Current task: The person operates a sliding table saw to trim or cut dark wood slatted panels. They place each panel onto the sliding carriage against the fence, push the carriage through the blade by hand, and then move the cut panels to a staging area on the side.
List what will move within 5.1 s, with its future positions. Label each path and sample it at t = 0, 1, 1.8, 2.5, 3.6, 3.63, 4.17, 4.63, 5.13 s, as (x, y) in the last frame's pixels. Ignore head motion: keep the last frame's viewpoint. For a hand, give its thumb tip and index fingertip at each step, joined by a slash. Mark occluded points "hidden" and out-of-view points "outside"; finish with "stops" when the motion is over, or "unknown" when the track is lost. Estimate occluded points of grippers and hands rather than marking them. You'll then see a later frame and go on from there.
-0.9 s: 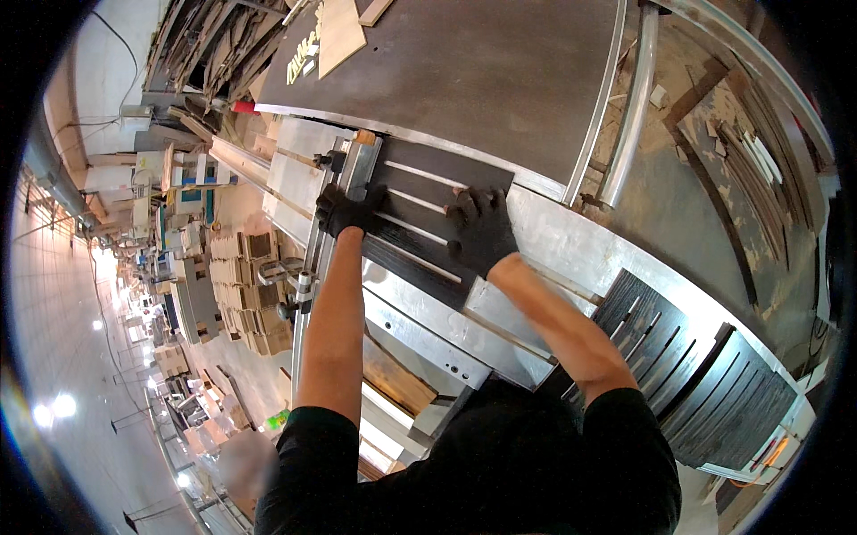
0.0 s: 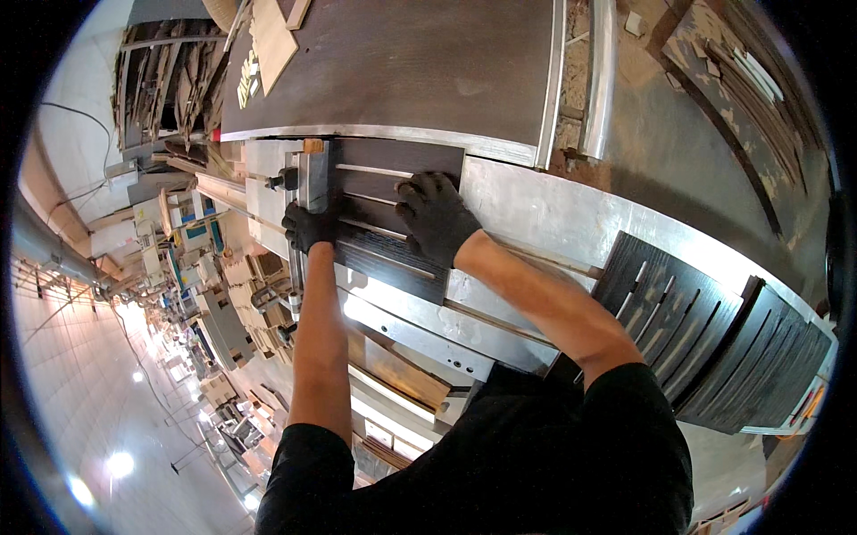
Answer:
metal sliding saw carriage with fence: (502, 261) (501, 255) (504, 254) (518, 242) (510, 250) (509, 249) (511, 248) (515, 244) (517, 241)
right hand: (413, 237)/(405, 207) (410, 241)/(403, 208) (407, 235)/(402, 206) (401, 228)/(396, 198) (393, 224)/(388, 199) (394, 224)/(389, 199) (392, 230)/(388, 203) stops

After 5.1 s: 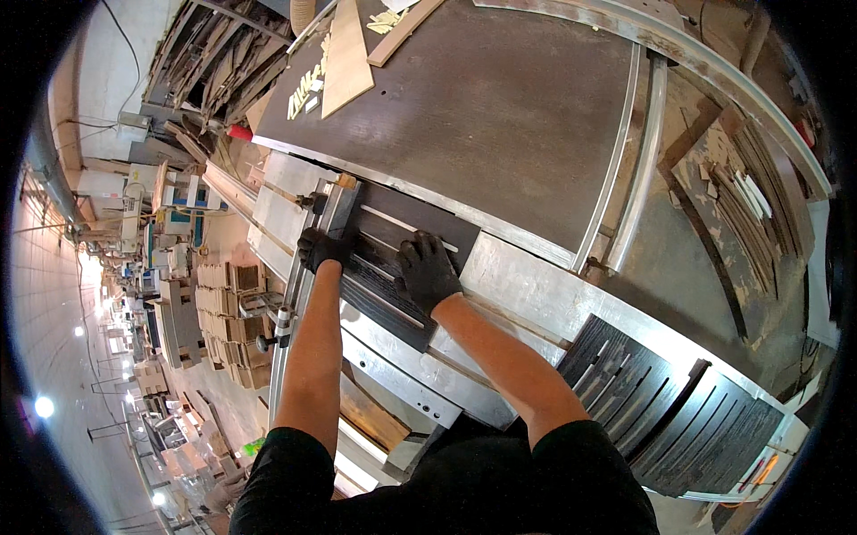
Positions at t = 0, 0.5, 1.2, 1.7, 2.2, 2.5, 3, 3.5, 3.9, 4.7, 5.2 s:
dark slatted wood panel: (406, 262) (405, 263) (406, 259) (401, 263) (402, 262) (402, 262) (401, 262) (382, 297) (410, 350) (414, 366) (414, 366)
metal sliding saw carriage with fence: (495, 313) (497, 313) (509, 305) (509, 302) (511, 299) (512, 300) (513, 300) (505, 298) (509, 303) (516, 303) (524, 315)
left hand: (354, 233)/(312, 232) (354, 232)/(306, 230) (362, 226)/(312, 223) (361, 223)/(310, 221) (362, 221)/(311, 219) (360, 222)/(311, 220) (359, 222)/(312, 220) (352, 234)/(316, 215) (336, 251)/(305, 236) (339, 259)/(313, 231) (348, 270)/(317, 241)
right hand: (399, 279)/(403, 250) (396, 281)/(392, 269) (403, 273)/(398, 258) (401, 271)/(396, 263) (402, 270)/(399, 263) (403, 270)/(398, 263) (397, 271)/(393, 264) (394, 296)/(386, 290) (432, 357)/(418, 346) (480, 416)/(480, 410) (468, 401)/(467, 400)

